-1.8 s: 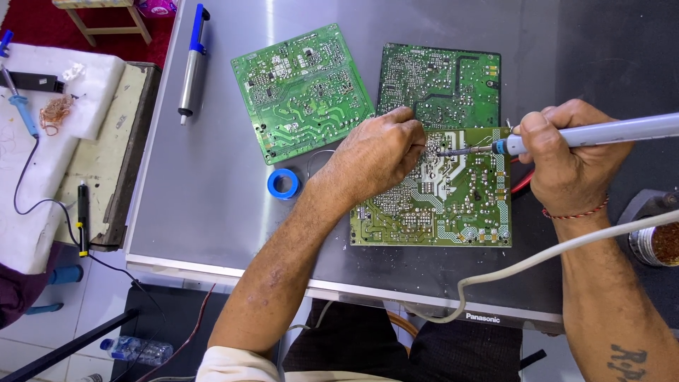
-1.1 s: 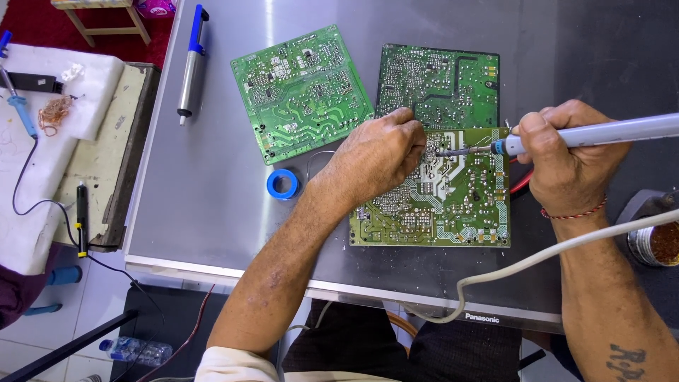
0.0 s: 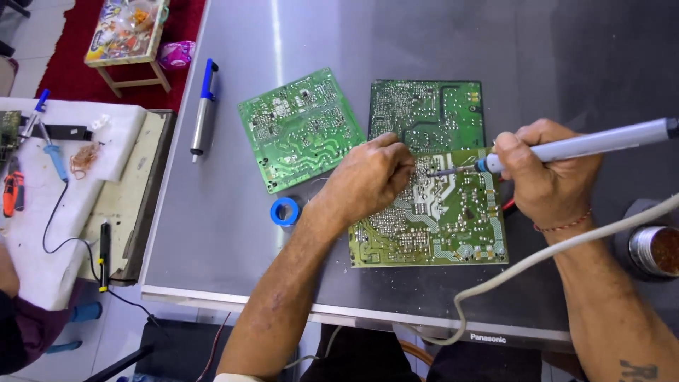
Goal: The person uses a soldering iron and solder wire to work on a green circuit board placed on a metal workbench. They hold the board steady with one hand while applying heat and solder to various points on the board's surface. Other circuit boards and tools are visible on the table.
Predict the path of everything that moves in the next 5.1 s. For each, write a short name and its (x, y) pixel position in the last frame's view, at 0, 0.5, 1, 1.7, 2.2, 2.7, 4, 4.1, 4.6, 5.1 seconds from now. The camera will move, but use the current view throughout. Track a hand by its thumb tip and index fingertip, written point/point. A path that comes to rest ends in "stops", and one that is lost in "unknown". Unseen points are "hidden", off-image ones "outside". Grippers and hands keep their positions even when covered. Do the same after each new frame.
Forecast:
grey-blue soldering iron: (557, 150) (561, 142) (557, 141) (557, 138) (550, 140) (564, 136) (560, 140) (560, 142) (570, 137) (573, 137)
thin silver solder wire: (321, 178) (323, 178) (325, 180) (323, 181) (322, 181) (413, 173) (416, 172) (415, 175) (414, 169) (415, 156)
left hand: (406, 167)/(409, 170) (411, 169)/(412, 166) (411, 169)/(413, 167) (416, 178)/(410, 175) (418, 177)/(412, 173) (410, 182)/(406, 180) (410, 180)/(408, 177) (410, 182)/(407, 178) (418, 173)/(409, 173) (412, 156)/(409, 160)
right hand: (505, 136)/(511, 161) (518, 130)/(517, 152) (515, 128)/(515, 151) (514, 129)/(509, 152) (509, 130)/(508, 152) (507, 128)/(508, 152) (502, 129)/(506, 160) (502, 131)/(505, 162) (516, 129)/(519, 156) (521, 128)/(523, 158)

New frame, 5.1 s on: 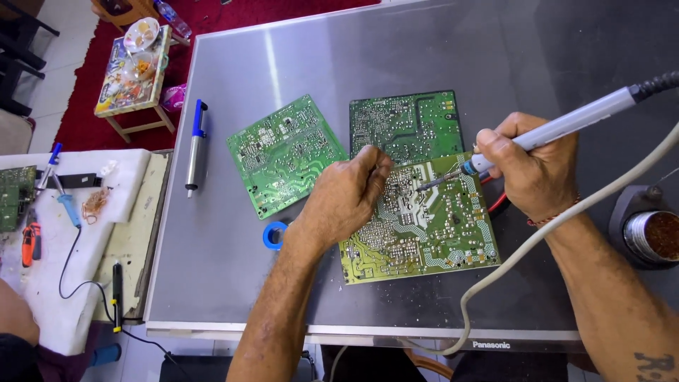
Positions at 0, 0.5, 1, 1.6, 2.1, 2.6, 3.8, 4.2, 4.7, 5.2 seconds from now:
grey-blue soldering iron: (536, 137) (558, 127) (568, 117) (551, 121) (545, 124) (542, 126) (545, 134) stops
thin silver solder wire: (389, 170) (392, 182) (392, 172) (398, 184) (311, 221) stops
left hand: (386, 170)/(385, 175) (383, 186)/(384, 190) (388, 178)/(385, 182) (392, 190)/(389, 192) stops
right hand: (485, 133)/(493, 161) (496, 124)/(501, 152) (515, 105)/(508, 132) (500, 112)/(500, 135) (493, 113)/(494, 136) (491, 116)/(492, 139) (489, 125)/(491, 144) stops

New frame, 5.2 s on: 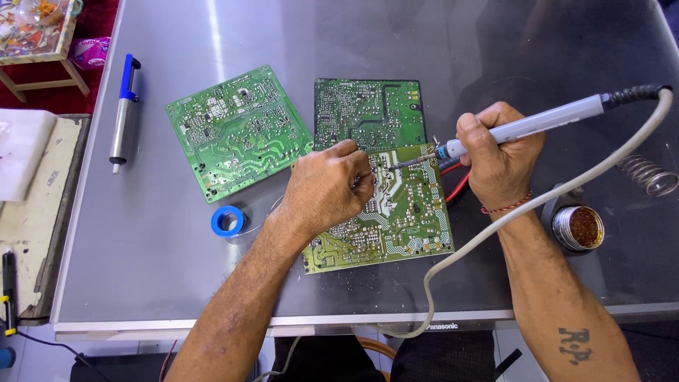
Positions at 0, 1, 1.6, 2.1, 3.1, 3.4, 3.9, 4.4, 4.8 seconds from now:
thin silver solder wire: (277, 202) (277, 201) (277, 201) (277, 201) (276, 201) (276, 201) (276, 200) (252, 230) (363, 152)
left hand: (361, 179)/(359, 183) (361, 179)/(359, 183) (362, 179)/(359, 182) (361, 178)/(359, 182) (359, 180)/(356, 183) (359, 180)/(356, 185) (359, 180)/(355, 184) (362, 165)/(360, 166) (360, 150)/(346, 151)

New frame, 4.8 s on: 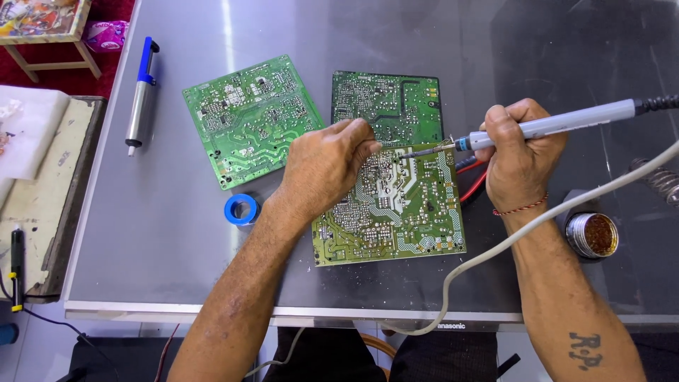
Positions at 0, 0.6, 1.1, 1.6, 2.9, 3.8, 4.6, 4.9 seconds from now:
grey-blue soldering iron: (537, 127) (559, 128) (571, 134) (580, 232) (541, 257) stops
thin silver solder wire: (382, 146) (365, 131) (372, 148) (374, 150) (298, 219) stops
left hand: (380, 144)/(364, 145) (360, 133)/(350, 143) (366, 152)/(369, 152) (368, 152)/(372, 152) (381, 237)/(379, 241) stops
right hand: (493, 112)/(496, 137) (516, 116)/(535, 145) (533, 113)/(532, 139) (532, 204)/(526, 224) (495, 227)/(497, 244) (494, 226)/(497, 245) stops

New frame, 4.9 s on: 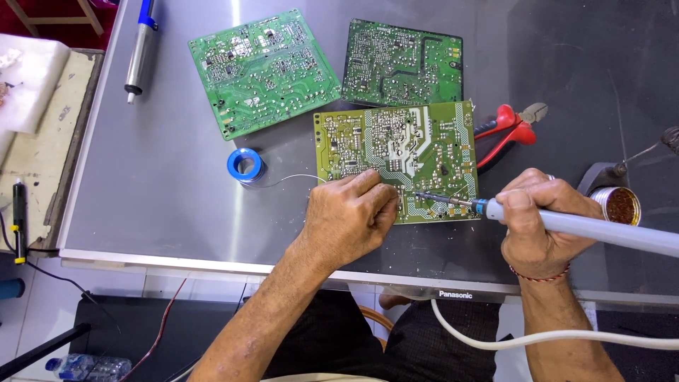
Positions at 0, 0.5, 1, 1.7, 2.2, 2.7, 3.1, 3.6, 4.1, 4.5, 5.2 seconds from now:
grey-blue soldering iron: (565, 222) (571, 222) (561, 222) (555, 220) (555, 221) (554, 221) (555, 222) (560, 221) (542, 223) stops
left hand: (389, 194)/(388, 202) (387, 190)/(387, 193) (380, 202)/(381, 205) (378, 201)/(382, 204) (374, 203)/(380, 207) (377, 201)/(382, 204) (379, 200)/(381, 203) (371, 199)/(375, 200) stops
right hand: (516, 189)/(512, 209) (525, 190)/(525, 207) (510, 192)/(509, 207) (505, 190)/(506, 207) (507, 191)/(505, 207) (505, 191)/(504, 208) (505, 192)/(503, 208) (512, 190)/(512, 206) (494, 190)/(492, 208) stops

